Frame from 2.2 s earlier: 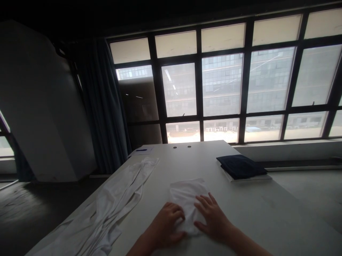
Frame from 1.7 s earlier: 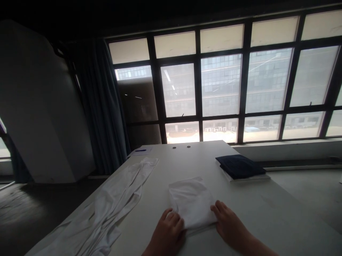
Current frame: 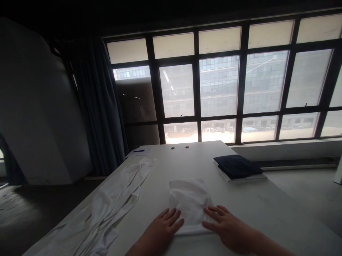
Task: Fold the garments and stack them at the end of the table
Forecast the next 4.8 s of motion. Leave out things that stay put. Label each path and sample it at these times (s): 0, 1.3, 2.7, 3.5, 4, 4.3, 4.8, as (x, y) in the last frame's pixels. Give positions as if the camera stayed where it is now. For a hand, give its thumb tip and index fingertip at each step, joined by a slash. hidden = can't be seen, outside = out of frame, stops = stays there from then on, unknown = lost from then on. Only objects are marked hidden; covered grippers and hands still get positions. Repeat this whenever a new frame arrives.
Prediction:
folded white garment: (191, 203) (193, 205) (194, 220) (188, 223) (187, 220) (188, 218) (184, 210)
left hand: (168, 233)/(185, 222) (175, 180)/(174, 178) (192, 212)/(193, 197) (186, 206)/(186, 195) (181, 200)/(176, 190) (180, 199)/(175, 189) (182, 200)/(183, 188)
right hand: (226, 236)/(205, 224) (179, 246)/(179, 236) (201, 193)/(201, 191) (189, 214)/(189, 198) (190, 208)/(193, 191) (196, 201)/(197, 187) (188, 212)/(187, 196)

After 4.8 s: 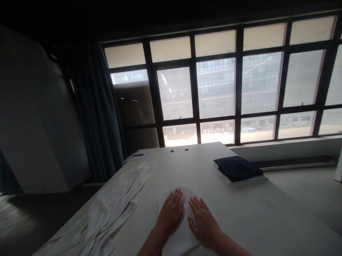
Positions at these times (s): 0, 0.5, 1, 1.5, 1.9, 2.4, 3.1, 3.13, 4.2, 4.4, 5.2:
folded white garment: (185, 217) (188, 218) (194, 229) (194, 229) (194, 229) (192, 220) (194, 203) (194, 203) (197, 229) (194, 227) (182, 227)
left hand: (182, 206)/(183, 193) (187, 217)/(182, 200) (192, 212)/(189, 197) (177, 218)/(171, 202) (192, 246)/(191, 217) (186, 245)/(186, 242) (184, 229)/(188, 229) (184, 229)/(188, 228) (163, 197)/(161, 198) (183, 220)/(181, 208) (174, 222)/(179, 210)
right hand: (189, 220)/(188, 202) (200, 208)/(202, 192) (193, 216)/(197, 199) (208, 214)/(209, 196) (197, 244)/(195, 218) outside/(196, 251) (200, 228)/(198, 223) (201, 224)/(198, 221) (215, 201)/(214, 197) (205, 216)/(200, 207) (210, 214)/(210, 218)

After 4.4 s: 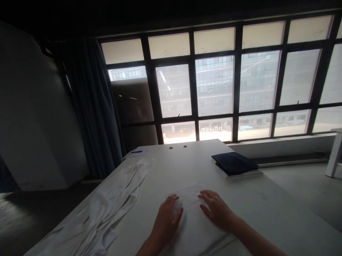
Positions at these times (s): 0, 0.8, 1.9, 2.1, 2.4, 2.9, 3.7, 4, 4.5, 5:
folded white garment: (192, 217) (181, 217) (177, 214) (183, 219) (185, 223) (188, 232) (192, 231) (186, 231) (199, 222) (189, 201)
left hand: (181, 210)/(179, 199) (173, 212)/(177, 202) (189, 234)/(184, 204) (199, 246)/(195, 211) (176, 211)/(172, 197) (175, 209)/(175, 207) (167, 201)/(165, 209) (167, 201)/(168, 202) outside/(201, 222) (198, 247)/(196, 229)
right hand: (202, 206)/(198, 198) (207, 204)/(207, 208) (204, 215)/(199, 209) (196, 220)/(191, 201) (196, 228)/(192, 205) (200, 219)/(197, 207) (210, 200)/(209, 202) (204, 213)/(199, 208) (210, 201)/(204, 200) (197, 223)/(194, 215)

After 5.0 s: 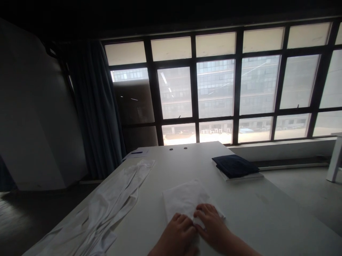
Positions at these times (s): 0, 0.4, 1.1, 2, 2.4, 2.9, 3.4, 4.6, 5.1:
folded white garment: (190, 203) (189, 201) (190, 199) (193, 196) (197, 197) (201, 205) (202, 221) (213, 219) (212, 222)
left hand: (198, 250)/(197, 232) (192, 235)/(193, 231) (189, 237)/(192, 228) (183, 219)/(186, 212) (178, 216)/(181, 203) (167, 193)/(162, 193) (197, 236)/(192, 208) (174, 207)/(176, 210) (177, 212)/(180, 210)
right hand: (198, 226)/(194, 218) (200, 229)/(198, 223) (196, 222)/(197, 223) (207, 213)/(197, 201) (210, 203)/(201, 200) (216, 187)/(215, 188) (212, 206)/(210, 197) (220, 202)/(209, 183) (223, 204)/(216, 186)

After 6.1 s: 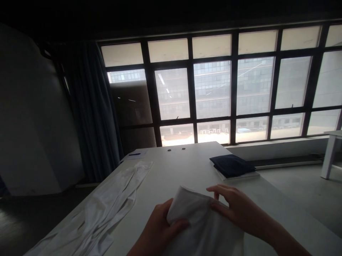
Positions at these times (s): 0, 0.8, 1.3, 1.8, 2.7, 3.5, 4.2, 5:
folded white garment: (202, 224) (196, 225) (226, 161) (229, 162) (232, 163) stops
white long-sleeved shirt: (101, 206) (101, 206) (101, 206) (101, 206) (101, 206) (100, 206) (140, 209) (167, 210)
left hand: (188, 221)/(185, 216) (184, 232)/(183, 217) (171, 204)/(172, 206) (174, 207)/(174, 208) (173, 214)/(176, 214) (107, 209)/(105, 206) (176, 231)/(180, 224) (154, 226)/(150, 203)
right hand: (212, 204)/(207, 193) (211, 210)/(209, 214) (224, 145)/(224, 146) unknown

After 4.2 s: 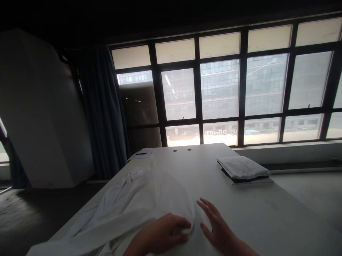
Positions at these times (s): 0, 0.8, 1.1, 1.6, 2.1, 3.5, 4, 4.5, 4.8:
white long-sleeved shirt: (150, 210) (174, 211) (175, 210) (184, 212) (188, 213) (192, 205) (201, 202) (190, 203) (189, 213)
left hand: (185, 235)/(189, 227) (161, 226)/(157, 202) (180, 248)/(176, 214) (162, 224)/(164, 201) (153, 234)/(159, 217) (167, 218)/(166, 209) unknown
right hand: (205, 226)/(196, 206) (239, 191)/(233, 187) (211, 207)/(209, 195) (216, 207)/(210, 202) (204, 221)/(204, 208) (202, 238)/(197, 228) (234, 189)/(232, 184) (235, 179)/(236, 190) (224, 213)/(219, 208)

